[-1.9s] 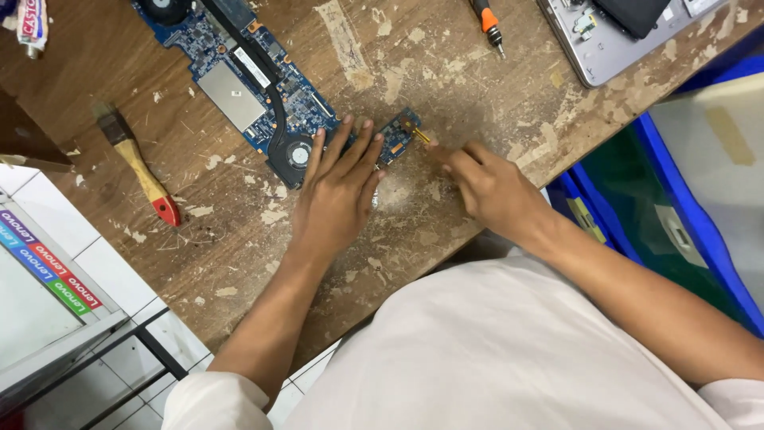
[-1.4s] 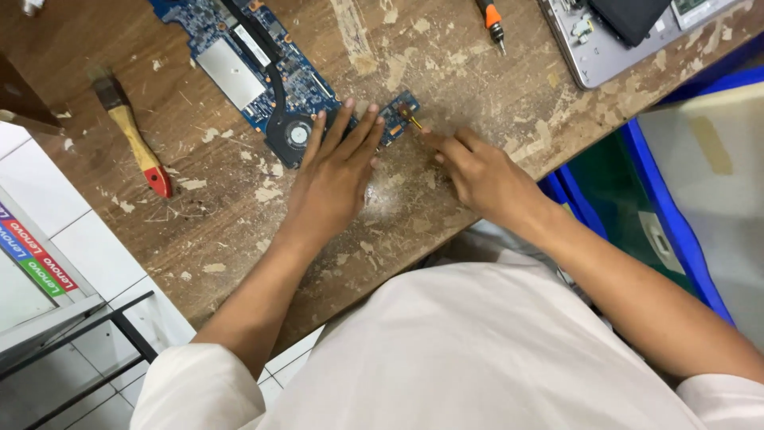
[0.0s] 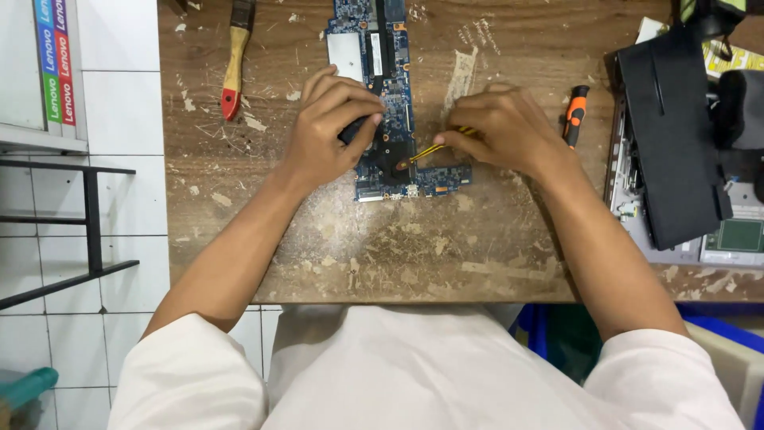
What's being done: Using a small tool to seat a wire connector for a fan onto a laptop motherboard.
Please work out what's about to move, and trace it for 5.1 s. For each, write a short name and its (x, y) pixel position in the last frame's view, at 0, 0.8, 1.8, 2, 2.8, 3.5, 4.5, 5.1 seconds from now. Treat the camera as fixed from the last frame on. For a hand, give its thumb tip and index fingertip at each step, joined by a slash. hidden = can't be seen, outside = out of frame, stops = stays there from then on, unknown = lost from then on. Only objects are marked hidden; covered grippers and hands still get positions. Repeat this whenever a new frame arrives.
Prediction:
blue laptop motherboard with fans: (382, 96) (381, 116) (384, 119) (385, 119) (385, 117) (385, 120) stops
yellow tweezers with small brown pad at tip: (437, 147) (428, 173) (440, 176) (430, 184) (430, 171) (422, 186) (393, 190) (409, 185)
left hand: (381, 118)/(383, 115) (383, 132)/(379, 115) (394, 152)/(382, 117) (393, 152)/(383, 118) (391, 147)/(383, 116) stops
right hand: (436, 140)/(453, 138) (423, 171)/(449, 157) (434, 175)/(456, 156) (420, 182)/(454, 165) (423, 169)/(442, 154) (416, 182)/(438, 167) (393, 189)/(403, 183) (409, 178)/(421, 177)

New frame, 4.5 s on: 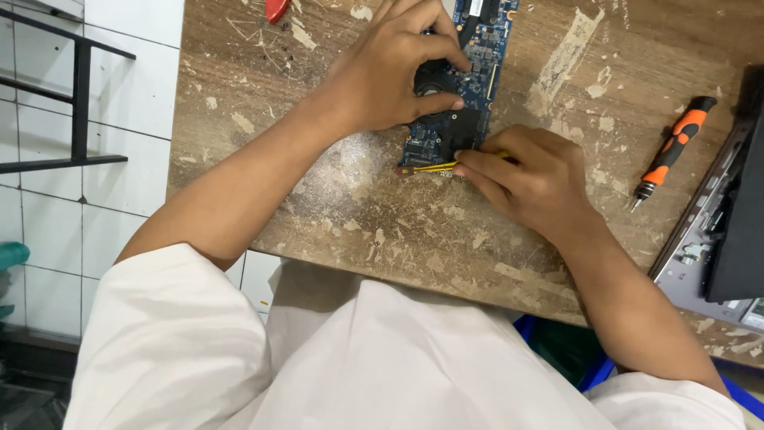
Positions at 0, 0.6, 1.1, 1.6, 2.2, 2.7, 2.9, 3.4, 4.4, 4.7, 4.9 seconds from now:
yellow tweezers with small brown pad at tip: (452, 165) (474, 163) (464, 153) (468, 147) (469, 152) (464, 152) (484, 152) (469, 143) (479, 142) (484, 144) (510, 145)
right hand: (453, 163)/(467, 159) (478, 156)/(492, 159) (466, 150)/(478, 146) (472, 143)/(486, 141) (471, 152)/(492, 152) (466, 147)/(487, 157) (490, 150)/(506, 150) (473, 138)/(493, 146) (482, 138)/(502, 147) (486, 145)/(505, 147) (517, 138)/(543, 149)

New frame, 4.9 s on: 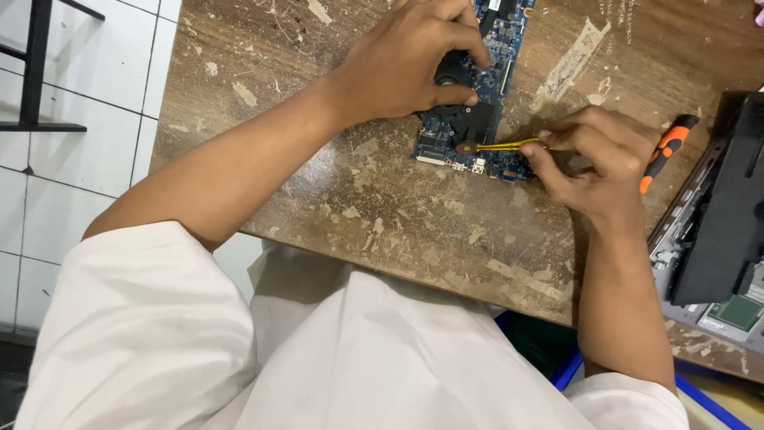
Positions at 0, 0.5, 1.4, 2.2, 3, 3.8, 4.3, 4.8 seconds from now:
yellow tweezers with small brown pad at tip: (516, 145) (546, 120) (515, 146) (504, 147) (472, 147) (490, 134) (472, 135) (501, 138)
left hand: (476, 102)/(479, 66) (482, 124)/(482, 92) (474, 140)/(468, 132) (475, 138)/(472, 131) (476, 134)/(469, 129) (495, 98)/(470, 111) (499, 93)/(453, 104) (493, 98)/(461, 107)
right hand: (524, 138)/(547, 151) (552, 112)/(579, 128) (513, 141)/(541, 146) (500, 146)/(530, 156) (464, 154)/(499, 157) (488, 128)/(524, 145) (467, 135)/(500, 144) (500, 135)/(531, 147)

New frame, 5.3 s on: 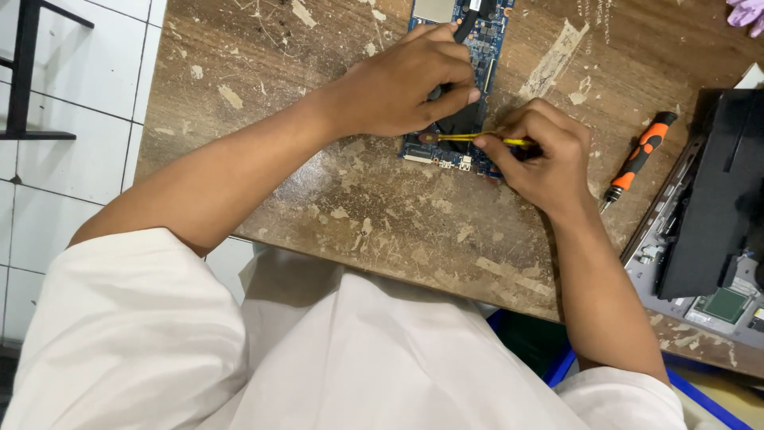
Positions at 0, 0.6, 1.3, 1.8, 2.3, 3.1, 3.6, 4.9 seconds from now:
blue laptop motherboard with fans: (462, 74) (461, 73) (460, 76) (463, 78) (464, 75) (463, 71) (462, 71) (439, 104)
yellow tweezers with small brown pad at tip: (479, 137) (482, 147) (486, 146) (490, 149) (495, 148) (496, 152) (527, 137) (489, 152)
left hand: (480, 98)/(445, 109) (480, 97)/(445, 108) (481, 103)/(448, 110) (479, 107)/(447, 113) (479, 109)/(453, 114) (479, 109)/(461, 112) (479, 109)/(460, 113) (445, 138)/(467, 89)
right hand: (475, 136)/(505, 146) (482, 144)/(516, 155) (487, 144)/(512, 153) (490, 145)/(519, 157) (493, 144)/(524, 154) (496, 151)/(525, 157) (528, 132)/(567, 148) (484, 149)/(506, 150)

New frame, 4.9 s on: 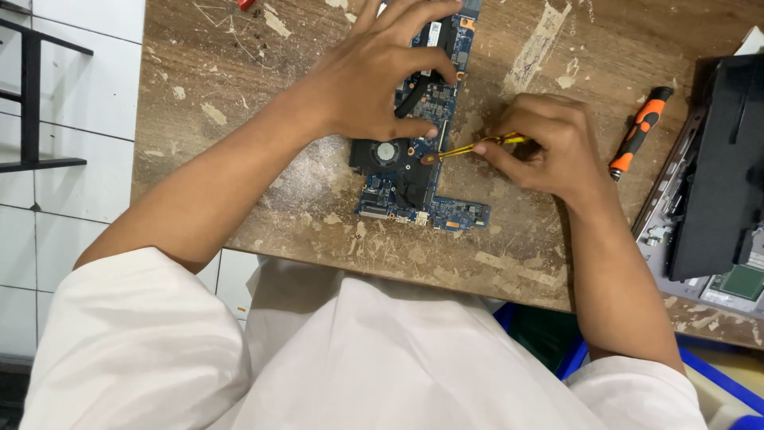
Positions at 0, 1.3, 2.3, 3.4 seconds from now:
left hand: (430, 136)/(448, 84) (406, 173)/(459, 77) stops
right hand: (471, 143)/(494, 142) (477, 144)/(506, 151) (471, 141)/(493, 143) (483, 138)/(516, 147)

